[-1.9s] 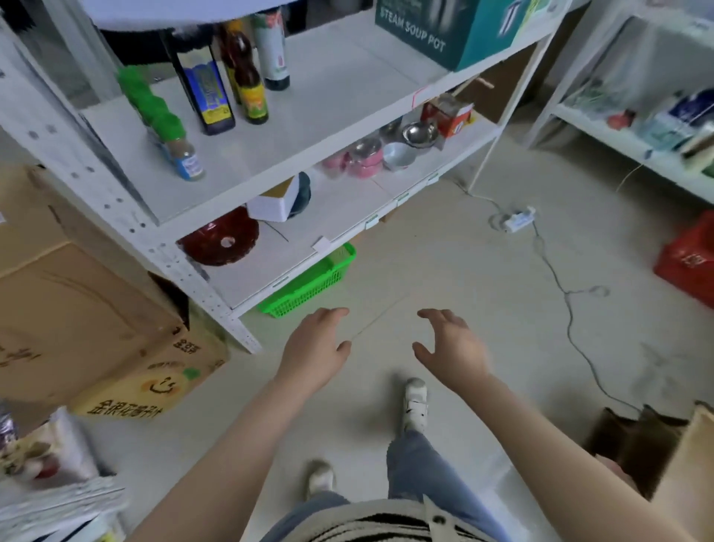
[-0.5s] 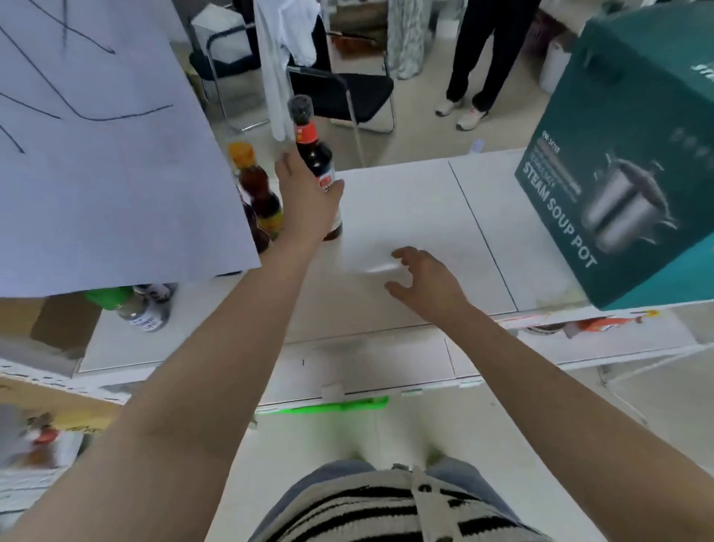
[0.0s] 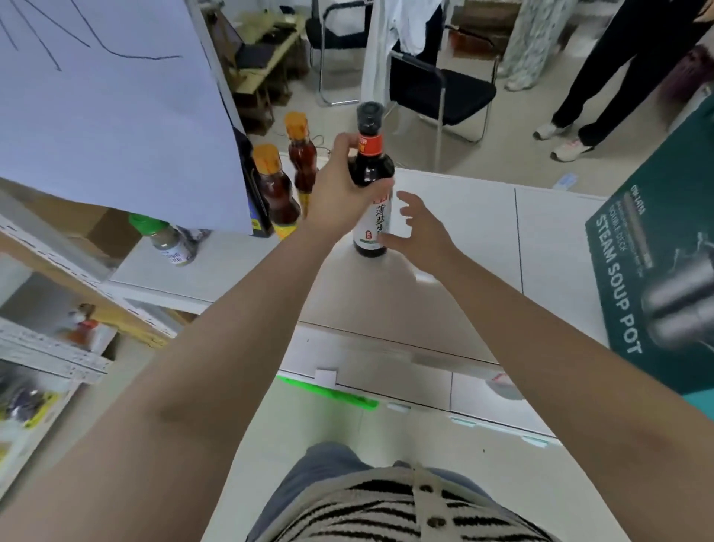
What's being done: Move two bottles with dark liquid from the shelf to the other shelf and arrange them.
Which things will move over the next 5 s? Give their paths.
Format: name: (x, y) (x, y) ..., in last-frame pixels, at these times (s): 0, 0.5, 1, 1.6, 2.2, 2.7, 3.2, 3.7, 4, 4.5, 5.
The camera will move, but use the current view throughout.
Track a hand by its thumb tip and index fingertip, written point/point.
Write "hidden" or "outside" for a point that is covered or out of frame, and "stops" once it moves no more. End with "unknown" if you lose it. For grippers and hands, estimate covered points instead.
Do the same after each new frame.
soy sauce bottle with white label: (371, 184) (350, 344) outside outside hidden hidden hidden hidden hidden hidden hidden
left hand: (390, 180)/(366, 150) (353, 292)/(334, 282) outside outside unknown
right hand: (375, 237)/(397, 197) (352, 383)/(345, 341) outside outside unknown

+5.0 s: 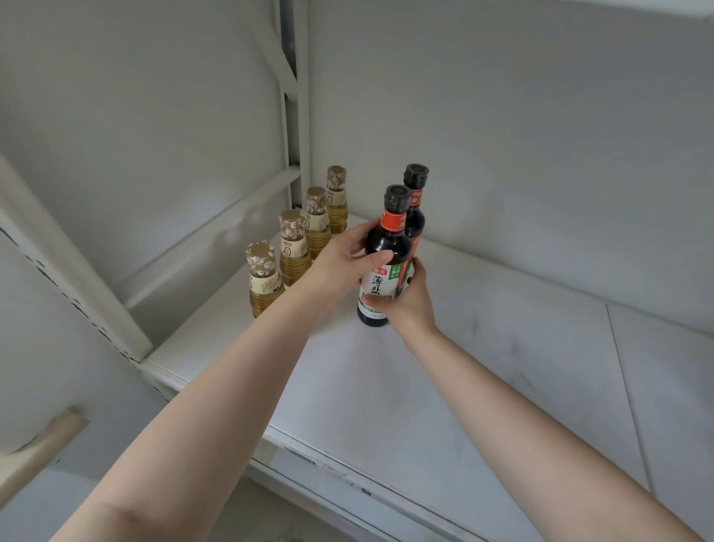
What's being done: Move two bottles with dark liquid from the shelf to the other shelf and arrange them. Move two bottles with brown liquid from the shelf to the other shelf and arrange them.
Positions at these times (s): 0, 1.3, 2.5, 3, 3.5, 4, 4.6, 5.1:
left hand: (392, 254)/(385, 221) outside unknown
right hand: (361, 298)/(404, 259) outside unknown

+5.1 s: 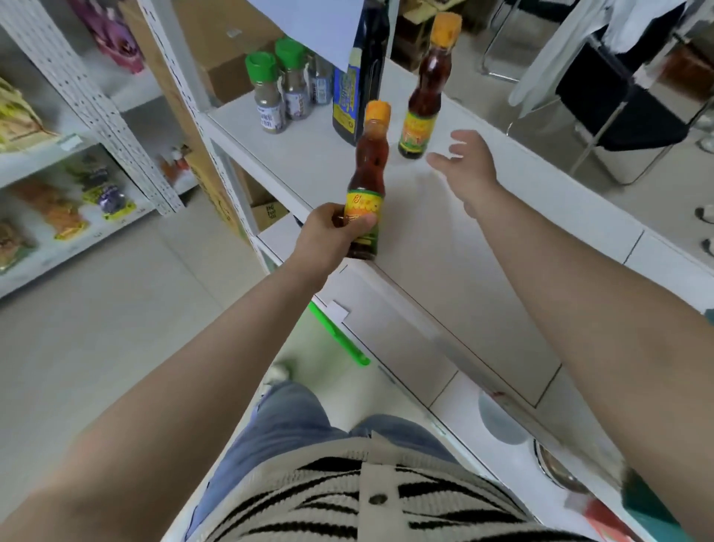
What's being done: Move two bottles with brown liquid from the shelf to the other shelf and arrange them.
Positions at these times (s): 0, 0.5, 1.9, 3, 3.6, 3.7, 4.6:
brown bottle with orange cap: (367, 184) (352, 186) outside outside outside outside outside
brown bottle with orange cap: (427, 89) (429, 89) outside outside outside outside outside
left hand: (375, 215)/(359, 218) (364, 207)/(356, 217) outside outside outside outside outside
right hand: (425, 154)/(450, 136) (404, 134)/(426, 113) (32, 334)/(47, 327) outside outside outside outside

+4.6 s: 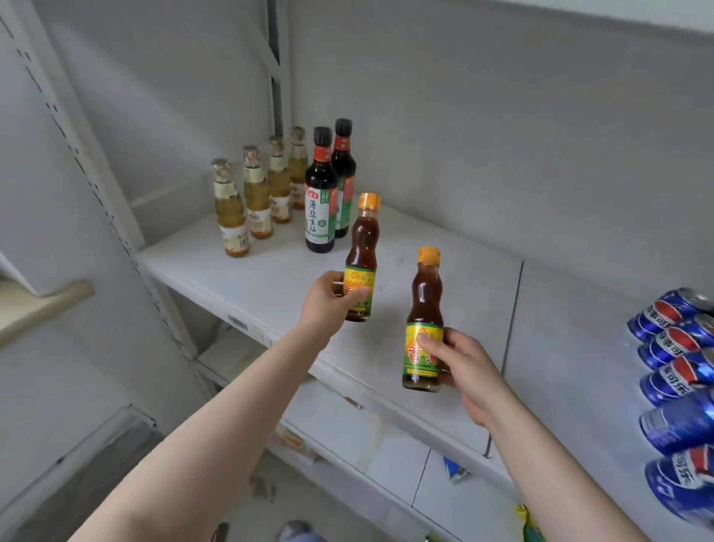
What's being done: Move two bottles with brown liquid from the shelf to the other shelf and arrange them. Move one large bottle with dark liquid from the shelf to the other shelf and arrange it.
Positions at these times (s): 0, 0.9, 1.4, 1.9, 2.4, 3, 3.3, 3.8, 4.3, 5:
brown bottle with orange cap: (361, 259) (376, 208) (381, 210) (387, 198) (387, 198) (387, 198) (387, 198) (387, 198) hidden hidden
brown bottle with orange cap: (424, 322) (395, 261) (387, 257) (384, 254) (360, 217) (351, 209) (352, 213) (363, 227) hidden hidden
left hand: (368, 286)/(354, 280) (373, 235)/(368, 223) (378, 237)/(374, 221) (369, 245)/(351, 230) (369, 220)/(367, 213) (361, 210)/(358, 204) (362, 218)/(356, 207) (407, 348)/(419, 328) outside unknown
right hand: (418, 335)/(415, 331) (397, 289)/(399, 288) (386, 284)/(389, 284) (382, 280)/(385, 280) (352, 260)/(367, 243) (344, 248)/(359, 234) (347, 252)/(369, 241) (457, 381)/(479, 363) outside unknown

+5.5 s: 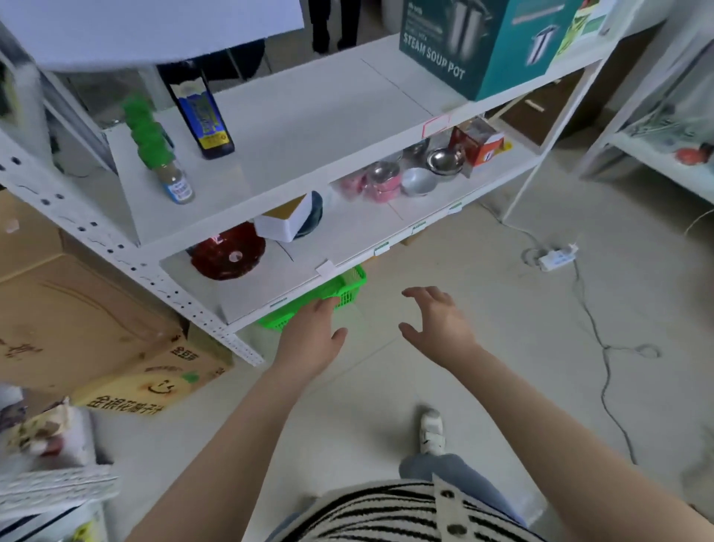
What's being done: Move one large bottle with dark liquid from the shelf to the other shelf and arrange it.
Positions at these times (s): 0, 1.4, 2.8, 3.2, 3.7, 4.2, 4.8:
large dark bottle with blue label: (201, 110) (205, 114) (324, 201) (347, 390) outside hidden hidden
left hand: (344, 323)/(335, 294) (208, 106)/(184, 111) (309, 180)/(309, 203) (322, 390)/(324, 407) outside unknown
right hand: (403, 323)/(406, 289) (252, 130)/(240, 107) (351, 198)/(345, 209) (377, 373)/(369, 375) outside outside unknown

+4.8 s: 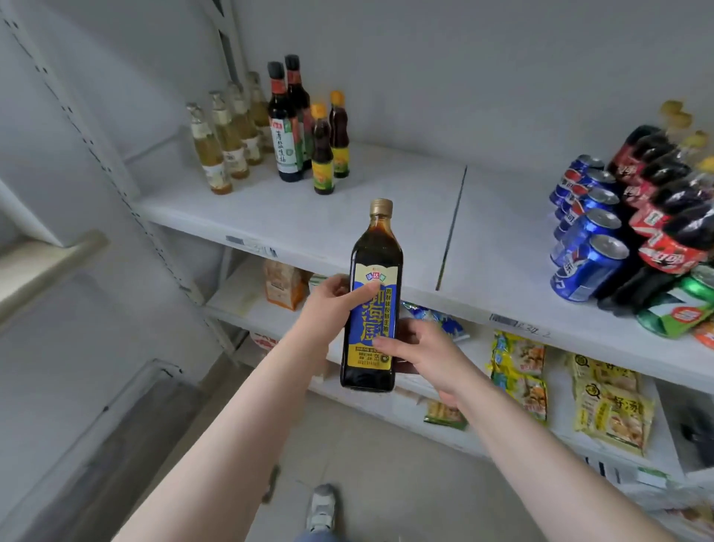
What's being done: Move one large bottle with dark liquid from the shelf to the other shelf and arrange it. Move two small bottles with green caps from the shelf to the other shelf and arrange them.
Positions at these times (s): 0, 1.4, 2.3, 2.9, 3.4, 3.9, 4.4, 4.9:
large dark bottle with blue label: (374, 302) (365, 133) (368, 138) hidden hidden hidden hidden hidden
left hand: (378, 285)/(370, 285) (367, 144)/(361, 139) (369, 206)/(374, 200) (556, 509)/(598, 498) unknown
right hand: (372, 341)/(373, 332) (362, 180)/(373, 168) (406, 218)/(415, 208) outside unknown

